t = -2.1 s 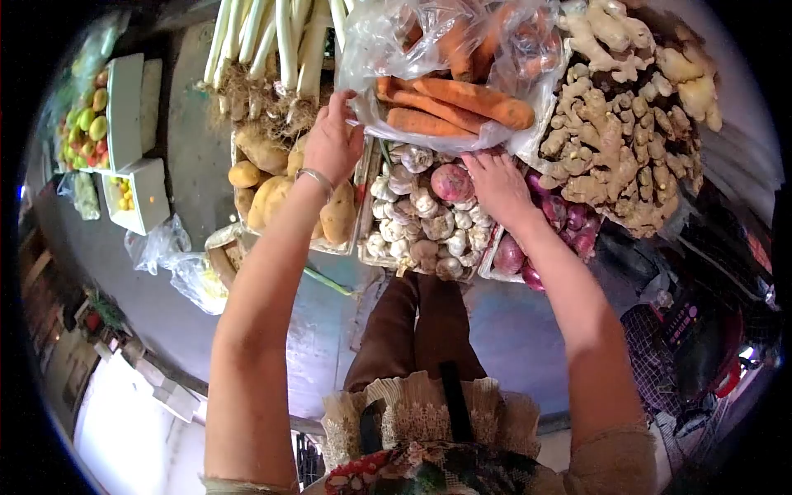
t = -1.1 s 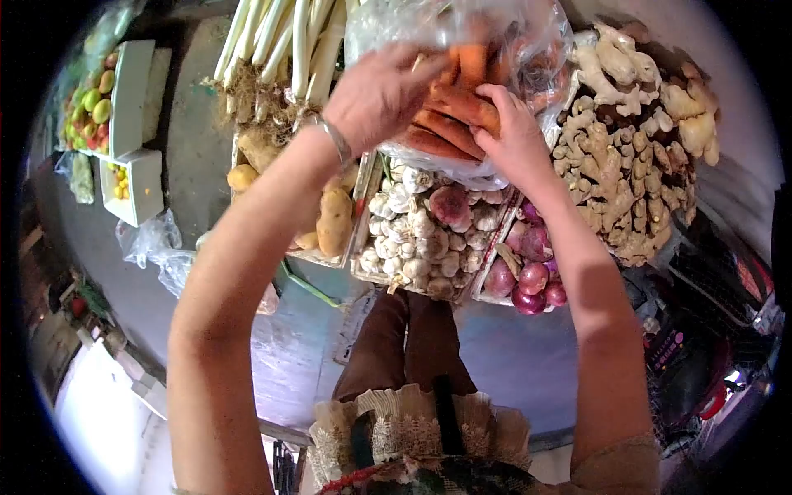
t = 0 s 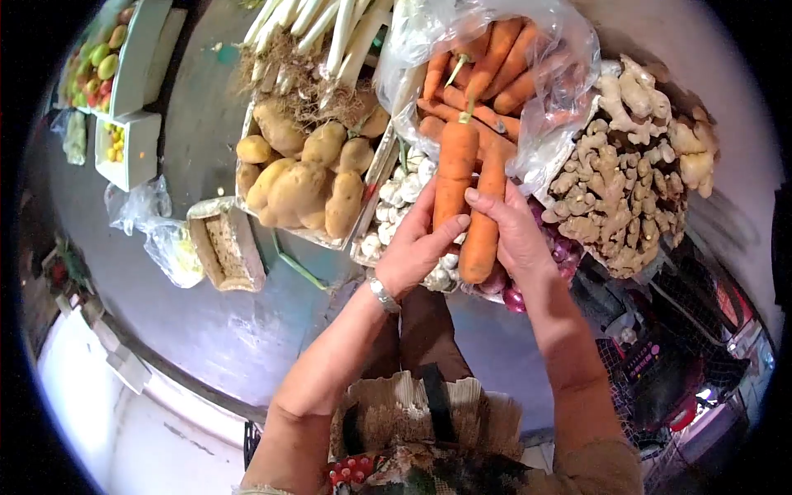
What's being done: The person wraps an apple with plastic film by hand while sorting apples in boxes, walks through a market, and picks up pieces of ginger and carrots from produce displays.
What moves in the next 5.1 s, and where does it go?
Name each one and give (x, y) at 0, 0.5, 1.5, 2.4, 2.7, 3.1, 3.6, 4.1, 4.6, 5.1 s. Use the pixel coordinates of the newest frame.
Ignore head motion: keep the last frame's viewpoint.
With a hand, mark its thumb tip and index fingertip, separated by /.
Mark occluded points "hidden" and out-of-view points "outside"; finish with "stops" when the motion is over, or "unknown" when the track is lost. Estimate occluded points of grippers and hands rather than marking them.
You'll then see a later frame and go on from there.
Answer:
thick carrot with green stem: (454, 173) (395, 271) (372, 248) (427, 225) (359, 285) (319, 250) (270, 250) (249, 258) (249, 256) (268, 267)
long tapered carrot: (484, 217) (473, 225) (412, 246) (476, 127) (476, 127) (350, 175) (372, 175) (419, 164) (462, 85) (448, 107)
short blunt carrot: (476, 111) (476, 111) (463, 111) (513, 225) (443, 230) (365, 236) (292, 255) (271, 264) (270, 263) (290, 271)
clear plastic bag of carrots: (489, 87) (489, 87) (489, 87) (489, 87) (489, 87) (489, 87) (489, 87) (489, 87) (489, 87) (507, 88)
left hand: (467, 217)/(455, 174) (408, 307)/(400, 276) (409, 278)/(403, 247) (455, 262)/(450, 235) (384, 316)/(376, 298) (344, 280)/(352, 260) (289, 279)/(300, 272) (267, 287)/(275, 277) (267, 288)/(277, 280) (287, 298)/(295, 287)
right hand: (474, 189)/(465, 167) (455, 201)/(450, 188) (483, 124)/(488, 128) (528, 245)/(508, 245) (464, 251)/(450, 260) (373, 271)/(369, 269) (373, 184)/(393, 169) (403, 160)/(411, 155) (437, 84)/(490, 79) (606, 31)/(622, 25)

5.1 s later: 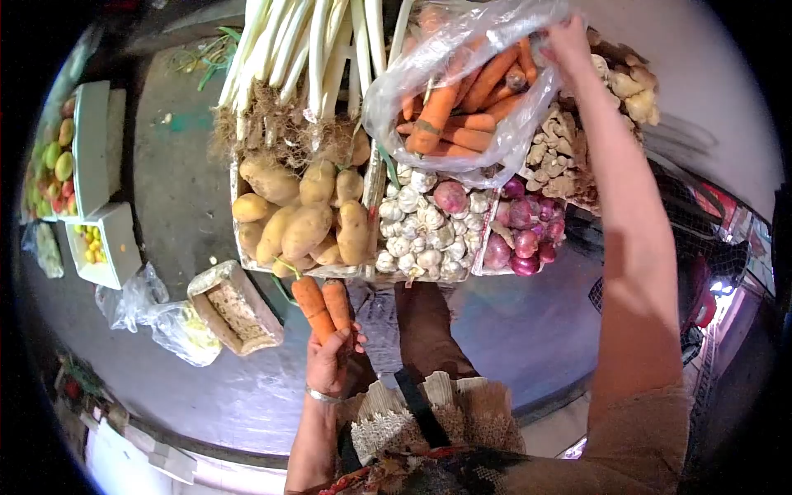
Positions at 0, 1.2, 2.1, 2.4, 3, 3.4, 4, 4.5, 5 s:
thick carrot with green stem: (314, 309) (353, 307) (371, 302) (397, 264) (414, 273) (407, 294) (406, 284) (429, 265) (420, 231)
short blunt carrot: (337, 306) (376, 303) (394, 297) (424, 261) (436, 263) (435, 296) (433, 289) (455, 260) (449, 231)
slender carrot: hidden hidden hidden (518, 155) (435, 288) (436, 319) (431, 312) (455, 292) (446, 265)
clear plastic bag of carrots: (468, 89) (470, 96) (473, 99) (483, 105) (483, 105) (458, 102) (490, 113) (511, 129) (486, 122)
carrot with dark spots: hidden (509, 110) (509, 110) (509, 110) (509, 110) (509, 110) (526, 125) (546, 141) (507, 124)
left hand: (344, 330)/(345, 319) (384, 327)/(382, 315) (404, 321)/(400, 308) (432, 284)/(433, 273) (442, 299)/(436, 273) (442, 331)/(436, 308) (439, 322)/(433, 302) (464, 306)/(448, 273) (541, 57)/(512, 39)
right hand: (543, 21)/(553, 9) (519, 85)/(526, 60) (526, 80)/(533, 69) (537, 177)/(542, 156) (527, 131)/(527, 107) (513, 46)/(512, 38) (534, 101)/(521, 87) (551, 82)/(540, 60) (531, 100)/(516, 80)

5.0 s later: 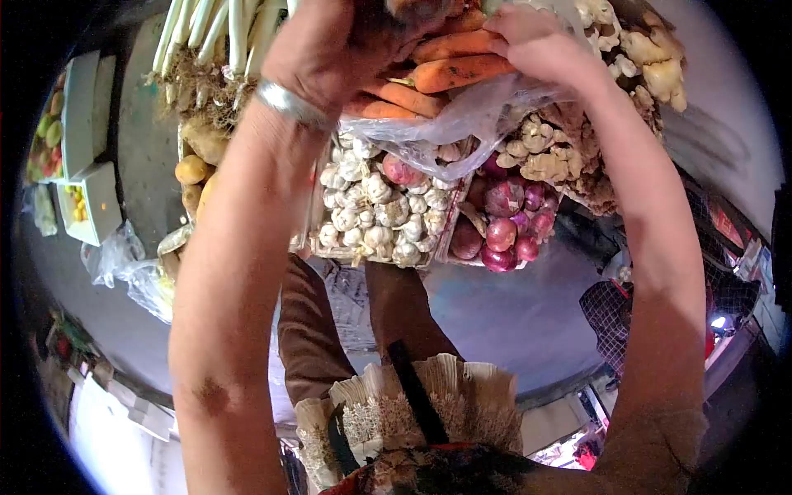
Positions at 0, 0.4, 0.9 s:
thick carrot with green stem: (288, 205) (268, 162) (244, 102)
short blunt carrot: (331, 207) (314, 169) (291, 114)
slender carrot: (322, 253) (302, 217) (276, 163)
right hand: (505, 46)/(487, 22) outside/(504, 5) (494, 10)/(500, 11)

